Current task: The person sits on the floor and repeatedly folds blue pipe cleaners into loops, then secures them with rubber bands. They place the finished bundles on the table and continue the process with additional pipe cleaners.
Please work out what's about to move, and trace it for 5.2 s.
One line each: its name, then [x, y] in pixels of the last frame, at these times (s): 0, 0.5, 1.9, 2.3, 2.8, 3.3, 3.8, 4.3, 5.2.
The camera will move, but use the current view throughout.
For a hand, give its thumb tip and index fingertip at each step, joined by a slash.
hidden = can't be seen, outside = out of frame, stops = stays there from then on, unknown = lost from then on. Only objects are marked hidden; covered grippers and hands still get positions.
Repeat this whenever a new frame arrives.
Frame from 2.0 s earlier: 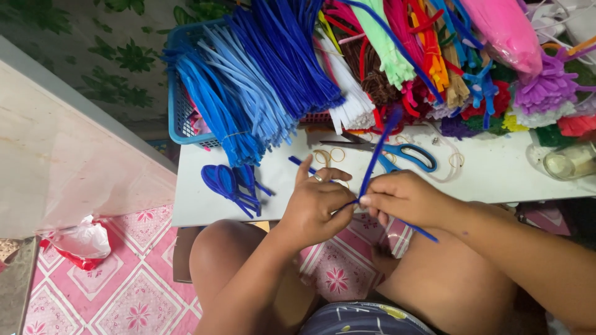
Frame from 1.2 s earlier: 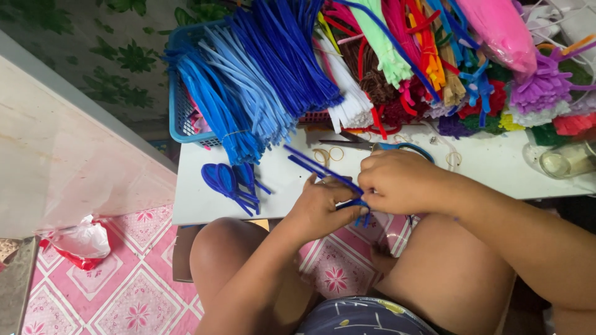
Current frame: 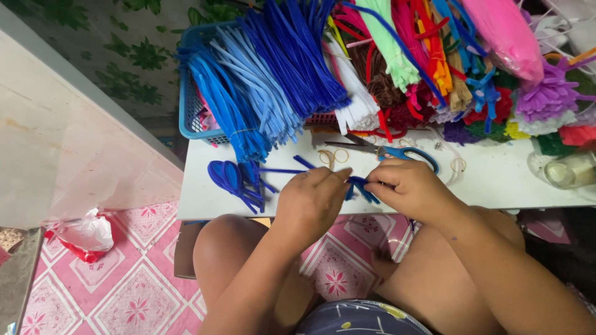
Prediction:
two-tone blue pipe cleaner loop bundle: [358, 185] [349, 194] [344, 179] [341, 185] [331, 185] [351, 197] [355, 202] [345, 220] [331, 214]
left hand: [345, 184]/[345, 178] [335, 191]/[337, 193] [331, 177]/[330, 184] [347, 194]/[343, 193] [346, 179]/[347, 198] [336, 202]/[336, 201] [351, 211]/[349, 211] [365, 218]/[373, 225] [358, 205]/[358, 211]
right hand: [370, 184]/[366, 184] [361, 196]/[356, 193] [333, 202]/[321, 197] [324, 217]/[312, 217] [325, 215]/[324, 233] [363, 201]/[371, 203] [374, 198]/[387, 200] [371, 207]/[347, 200] [355, 194]/[353, 190]

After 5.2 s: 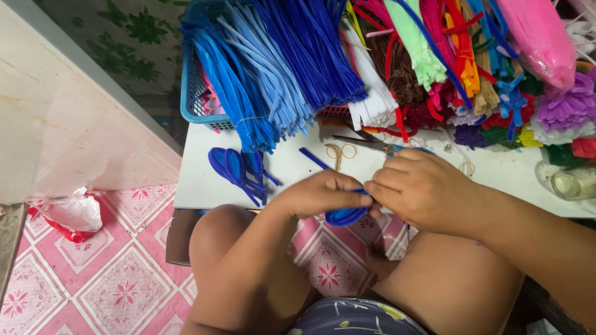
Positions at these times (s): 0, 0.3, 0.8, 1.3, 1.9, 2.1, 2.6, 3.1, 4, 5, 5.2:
two-tone blue pipe cleaner loop bundle: [346, 211] [342, 199] [331, 187] [336, 179] [357, 172] [348, 158] [355, 170] [362, 188] [340, 206] [348, 150] [352, 160]
left hand: [376, 203]/[375, 210] [368, 185]/[363, 190] [358, 173]/[355, 177] [351, 166]/[357, 174] [354, 180]/[350, 188] [344, 164]/[343, 173] [352, 174]/[353, 181] [357, 194]/[351, 199] [359, 191]/[357, 206] [357, 171]/[352, 171] [355, 178]/[349, 183]
right hand: [375, 192]/[371, 188] [365, 181]/[367, 177] [354, 163]/[360, 163] [373, 142]/[371, 142] [365, 164]/[367, 165] [364, 168]/[367, 169] [360, 161]/[362, 159] [357, 182]/[366, 177] [359, 169]/[360, 168] [355, 185]/[362, 182] [363, 166]/[366, 152]

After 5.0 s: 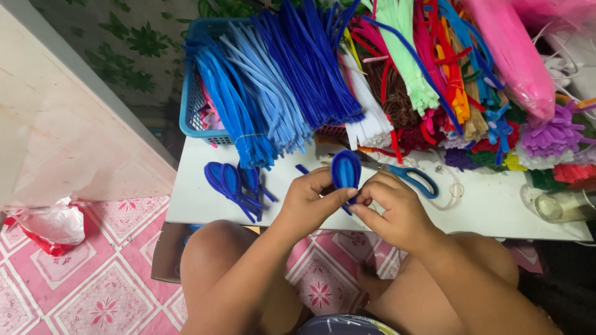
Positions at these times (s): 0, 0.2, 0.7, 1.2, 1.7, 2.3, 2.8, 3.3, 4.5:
two-tone blue pipe cleaner loop bundle: [346, 172] [348, 182] [346, 186] [343, 196] [343, 201] [341, 212] [339, 214] [335, 176] [311, 174]
left hand: [353, 193]/[349, 193] [352, 200]/[346, 205] [343, 188]/[332, 199] [346, 189]/[338, 197] [352, 200]/[344, 206] [359, 211]/[354, 213] [358, 209]/[351, 210] [341, 175]/[336, 179] [308, 159]/[301, 173]
right hand: [351, 207]/[359, 204] [360, 189]/[363, 175] [351, 174]/[351, 168] [351, 177]/[349, 175] [351, 184]/[348, 177] [360, 194]/[350, 188] [357, 193]/[350, 188] [341, 190]/[347, 197] [328, 199]/[332, 210]

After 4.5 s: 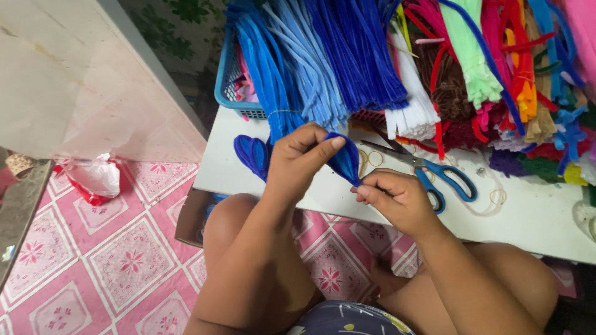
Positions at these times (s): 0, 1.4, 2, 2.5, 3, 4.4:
two-tone blue pipe cleaner loop bundle: [343, 158] [251, 155] stops
bright blue pipe cleaner: hidden hidden hidden hidden [329, 159] [358, 121]
left hand: [343, 142]/[333, 155] [247, 139]/[237, 129] [269, 130]/[273, 131] [274, 130]/[277, 126] [317, 152]/[323, 136] [379, 180]/[374, 179]
right hand: [357, 186]/[360, 198] [361, 148]/[360, 144] [358, 98]/[360, 99] [299, 139]/[298, 129] [349, 169]/[348, 169] [386, 185]/[385, 182]

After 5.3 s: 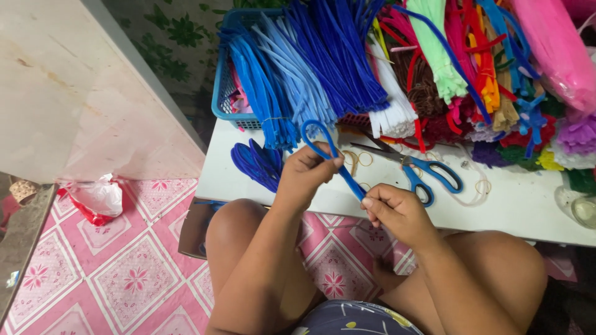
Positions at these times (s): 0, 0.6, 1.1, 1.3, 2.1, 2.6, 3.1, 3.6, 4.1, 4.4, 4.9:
bright blue pipe cleaner: [331, 156] [332, 192] [329, 157] [317, 151] [341, 162] [344, 157] [340, 157] [336, 158] [344, 159] [348, 163] [367, 182]
short dark blue pipe cleaner piece: [336, 175] [336, 175] [336, 175] [336, 175] [358, 138] [356, 132] [341, 147] [335, 154] [339, 153] [345, 154] [376, 162]
left hand: [340, 161]/[336, 158] [301, 180]/[310, 161] [313, 148]/[315, 140] [316, 144]/[319, 144] [344, 161]/[344, 158] [346, 155]/[346, 155] [339, 148]/[338, 150] [334, 150]/[333, 150] [350, 156]/[343, 159] [359, 159]/[351, 165] [357, 178]/[357, 180]
right hand: [365, 197]/[368, 216] [375, 221]/[379, 232] [377, 189]/[377, 200] [359, 179]/[355, 178] [375, 162]/[371, 153] [376, 160]/[373, 148] [369, 173]/[366, 164] [368, 182]/[364, 168] [359, 168]/[354, 161] [353, 174]/[351, 180] [375, 189]/[379, 198]

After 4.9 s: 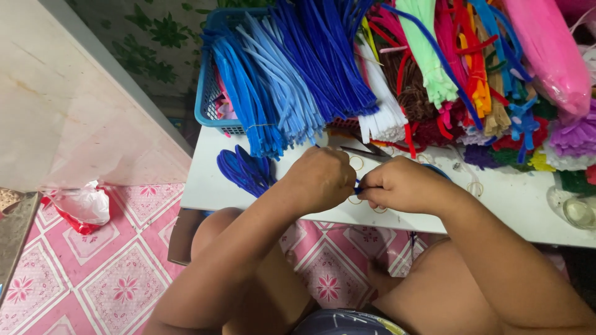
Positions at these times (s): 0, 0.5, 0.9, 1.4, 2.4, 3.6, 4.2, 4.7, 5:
bright blue pipe cleaner: [358, 188] [358, 187] [358, 185] [348, 177] [359, 208] [328, 176] [333, 167] [340, 176] [295, 149]
short dark blue pipe cleaner piece: [359, 185] [361, 184] [362, 168] [352, 154] [351, 199] [319, 165] [319, 162] [328, 173] [283, 146]
long dark blue pipe cleaner: hidden hidden hidden hidden hidden hidden [389, 244] [370, 215] [341, 171]
left hand: [347, 184]/[348, 186] [353, 183]/[351, 186] [355, 164]/[353, 168] [353, 157]/[352, 159] [371, 213]/[351, 224] [343, 173]/[348, 175] [342, 171]/[343, 175] [344, 176]/[337, 178] [299, 149]/[305, 141]
right hand: [366, 196]/[370, 205] [374, 189]/[370, 187] [362, 174]/[361, 181] [348, 178]/[351, 193] [366, 194]/[363, 194] unknown

